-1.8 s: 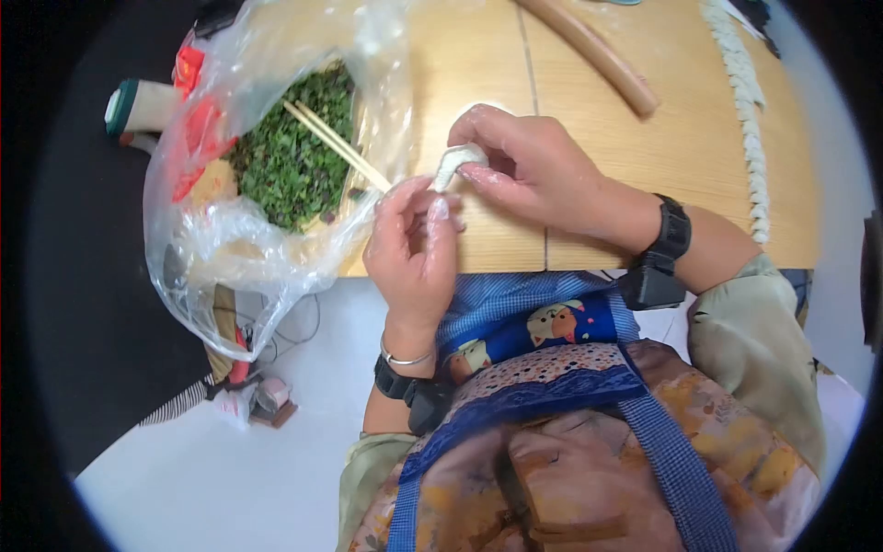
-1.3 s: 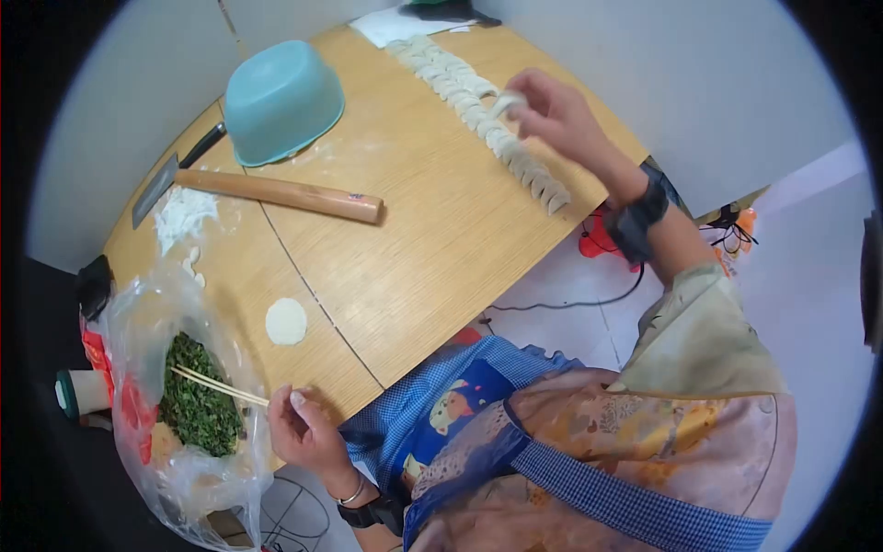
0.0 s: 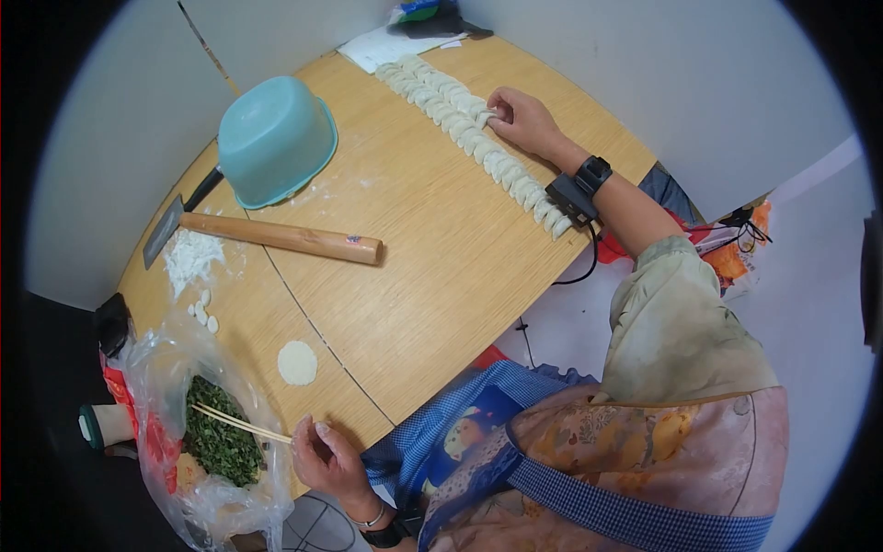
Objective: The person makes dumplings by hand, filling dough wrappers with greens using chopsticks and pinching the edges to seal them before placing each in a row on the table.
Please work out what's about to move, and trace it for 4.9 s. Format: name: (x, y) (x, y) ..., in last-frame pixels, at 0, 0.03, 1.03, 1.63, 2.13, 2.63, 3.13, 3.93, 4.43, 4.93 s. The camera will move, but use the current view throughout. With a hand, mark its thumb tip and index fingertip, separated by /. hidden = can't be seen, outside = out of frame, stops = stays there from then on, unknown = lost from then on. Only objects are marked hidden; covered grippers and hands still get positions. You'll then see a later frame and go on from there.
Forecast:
round dough wrapper: (297, 363) (297, 363) (297, 363) (297, 363) (297, 363) (286, 362) (279, 340) (252, 491) (218, 492) (219, 477)
pair of wooden chopsticks: (243, 424) (243, 424) (243, 424) (243, 424) (243, 424) (243, 424) (243, 424) (236, 424) (200, 404) (202, 390)
left hand: (316, 428)/(304, 418) (316, 428)/(304, 418) (317, 424)/(310, 418) (327, 427)/(323, 425) (328, 426)/(322, 426) (326, 428)/(318, 428) (322, 433)/(310, 426) (259, 512)/(248, 512) (218, 515)/(205, 498) (216, 499)/(201, 484)
right hand: (491, 120)/(494, 109) (491, 120)/(495, 109) (512, 99)/(507, 96) (297, 386)/(289, 364) (291, 394)/(272, 359) (293, 383)/(292, 371) (259, 334)/(262, 338) (258, 438)/(255, 436) (197, 424)/(195, 429) (176, 408)/(187, 408)

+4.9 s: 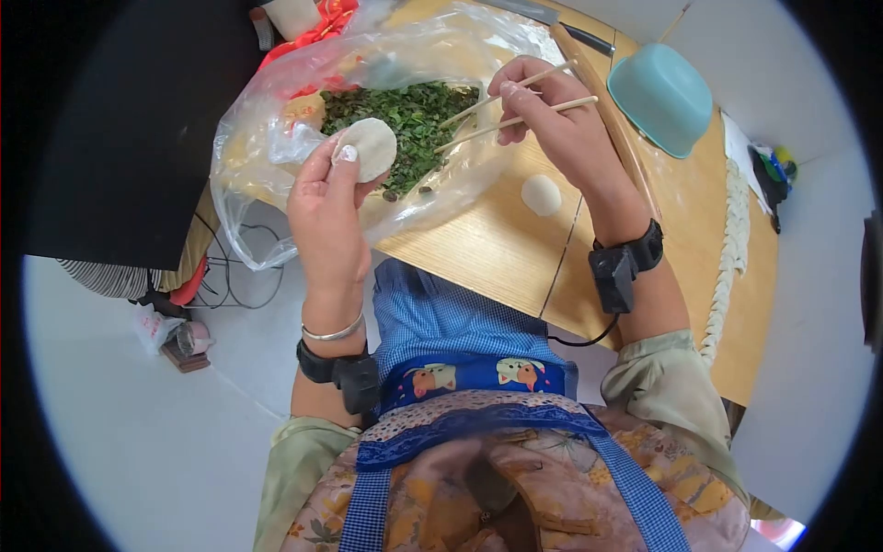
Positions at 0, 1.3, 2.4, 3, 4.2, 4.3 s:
round dough wrapper: (366, 149) (399, 149) (382, 145) (466, 207) (465, 225) (459, 223)
pair of wooden chopsticks: (516, 110) (498, 107) (444, 171) (465, 153) stops
pinch of chopped greens: hidden (397, 136) (386, 141) (475, 204) hidden hidden
left hand: (351, 154)/(348, 129) (380, 140)/(397, 124) (375, 146)/(389, 122) (451, 195)/(481, 176) (476, 222)/(488, 204) (469, 213)/(481, 199)
right hand: (505, 83)/(492, 95) (509, 80)/(489, 90) (457, 167)/(441, 150) (495, 235)/(496, 221) (499, 233)/(509, 212) (502, 231)/(520, 210)

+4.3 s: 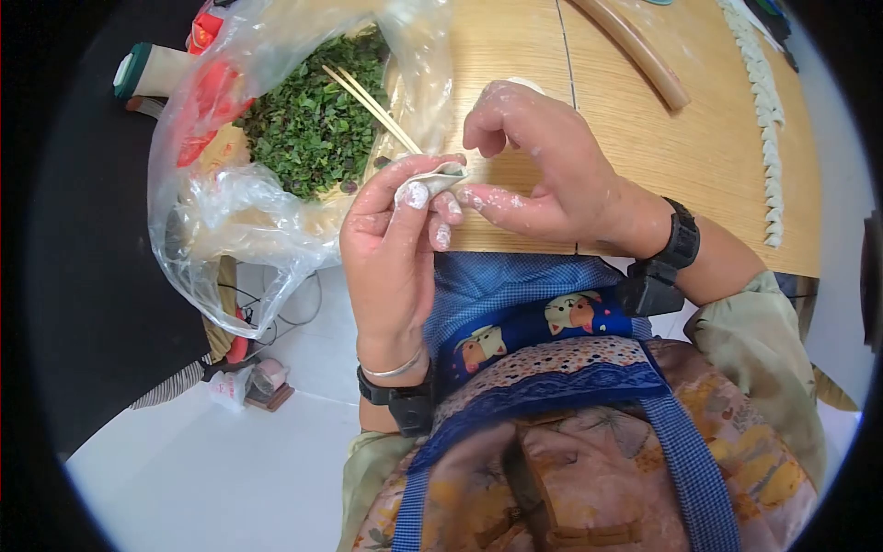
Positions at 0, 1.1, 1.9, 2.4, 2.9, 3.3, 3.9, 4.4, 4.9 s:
round dough wrapper: (432, 181) (429, 186) (426, 189) (435, 203) (441, 202) (432, 195) (436, 198) (437, 206) (435, 187)
left hand: (419, 182)/(429, 153) (410, 188)/(421, 160) (415, 191)/(429, 165) (433, 201)/(442, 174) (434, 204)/(426, 174) (432, 206)/(427, 172) (433, 209)/(430, 179) (444, 215)/(442, 186) (441, 207)/(444, 167)
right hand: (469, 188)/(481, 150) (478, 212)/(476, 175) (466, 199)/(464, 180) (466, 221)/(478, 193) (465, 231)/(486, 197) (464, 215)/(468, 196) (463, 216)/(481, 192) (465, 232)/(474, 198) (471, 215)/(475, 192)

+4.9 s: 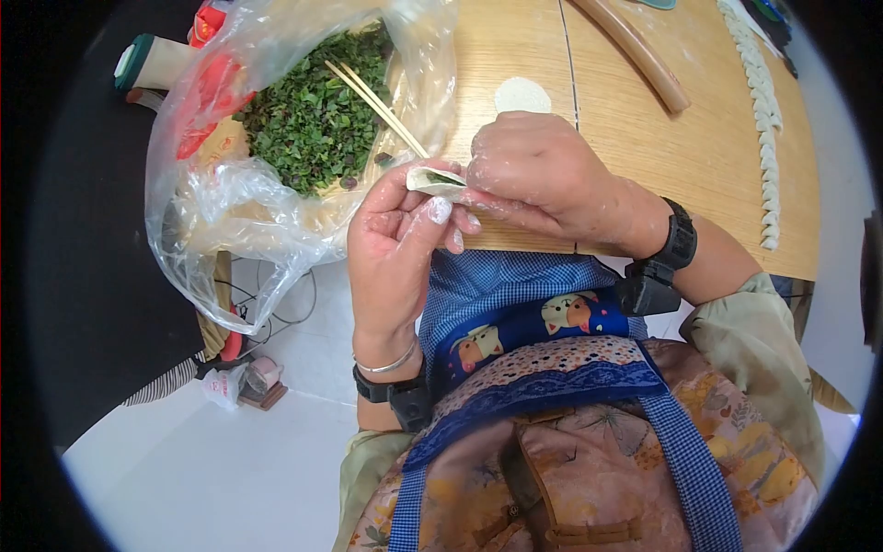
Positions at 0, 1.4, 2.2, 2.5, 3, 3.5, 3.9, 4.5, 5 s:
round dough wrapper: (437, 182) (445, 183) (450, 187) (453, 193) (468, 207) (470, 203) (480, 216) (483, 218) (477, 211)
left hand: (443, 203)/(447, 163) (453, 201)/(450, 173) (463, 207)/(459, 179) (462, 206)/(458, 178) (471, 215)/(467, 185) (471, 223)/(468, 195) (474, 225)/(473, 197) (478, 223)/(475, 194) (473, 209)/(472, 185)
right hand: (474, 211)/(479, 188) (470, 214)/(478, 188) (468, 214)/(482, 191) (466, 207)/(474, 185) (464, 209)/(481, 193) (465, 224)/(502, 197) (469, 198)/(483, 192) (466, 187)/(494, 183) (463, 172)/(491, 184)

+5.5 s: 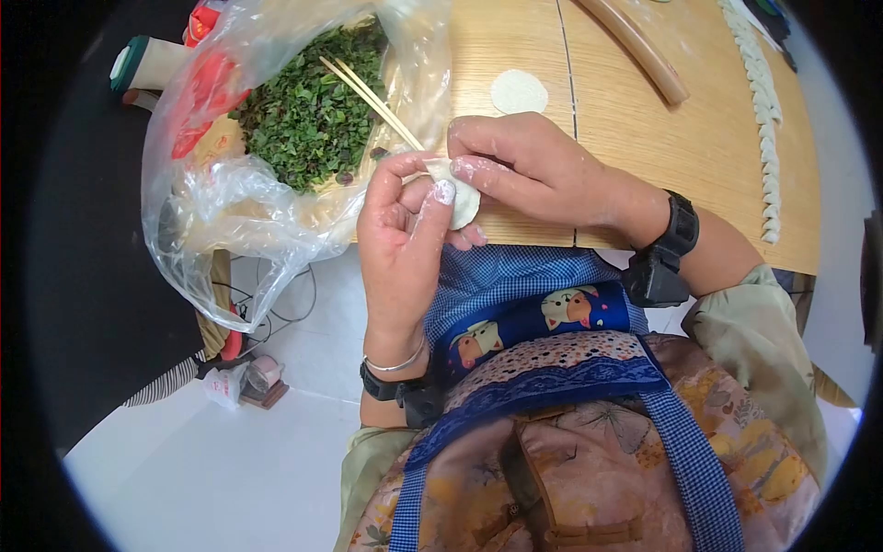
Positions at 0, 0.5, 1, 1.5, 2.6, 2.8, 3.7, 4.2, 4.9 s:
round dough wrapper: (458, 195) (444, 186) (447, 187) (439, 170) (449, 156) (456, 136) (798, 141) stops
left hand: (446, 191)/(440, 161) (450, 189)/(439, 162) (446, 192)/(434, 167) (432, 183)/(433, 157) (436, 186)/(419, 152) (427, 184)/(418, 166) (458, 182)/(451, 167) stops
right hand: (460, 168)/(478, 173) (459, 174)/(477, 175) (460, 173)/(478, 172) (464, 158)/(478, 163) (462, 178)/(453, 139) (465, 156)/(459, 121) (787, 139)/(789, 132) (786, 138)/(790, 133) (788, 141)/(793, 142)

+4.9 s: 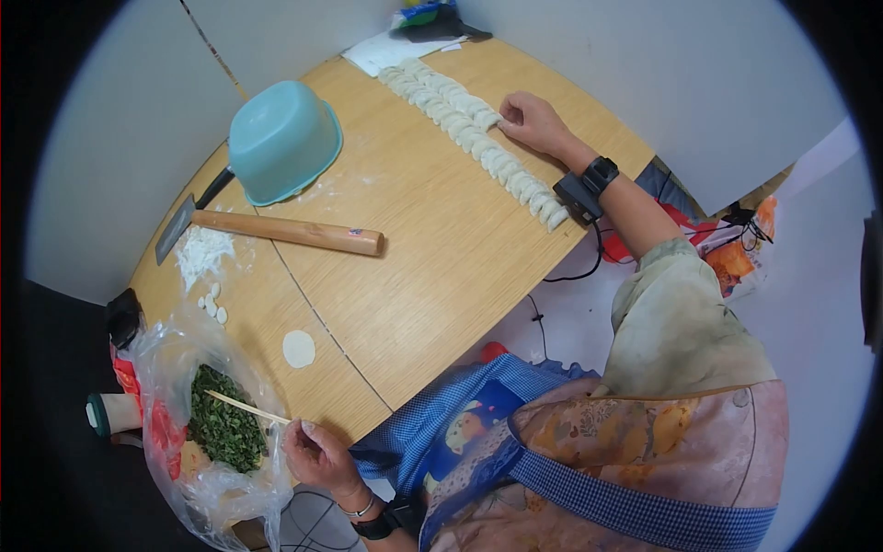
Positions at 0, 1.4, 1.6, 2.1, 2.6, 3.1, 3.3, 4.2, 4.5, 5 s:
round dough wrapper: (298, 348) (298, 348) (298, 348) (300, 355) (295, 363) (280, 433) (282, 457) (232, 482) (231, 471) (226, 479)
pair of wooden chopsticks: (248, 407) (248, 407) (248, 407) (248, 407) (248, 407) (248, 407) (248, 407) (229, 386) (221, 371) (242, 396)
left hand: (304, 425)/(294, 419) (304, 447)/(293, 443) (294, 452)/(283, 450) (293, 446)/(281, 447) (297, 443)/(289, 439) (282, 436)/(261, 429) (268, 456)/(261, 448) (221, 495)/(209, 474) (223, 486)/(212, 466) (217, 503)/(208, 476)
right hand: (499, 123)/(506, 116) (290, 357)/(286, 346) (298, 348)/(295, 344) (293, 346)/(291, 335) (288, 356)/(288, 347) (270, 435)/(253, 426) (263, 454)/(252, 451) (221, 409)/(216, 407) (195, 390)/(200, 393) (220, 416)/(224, 416)

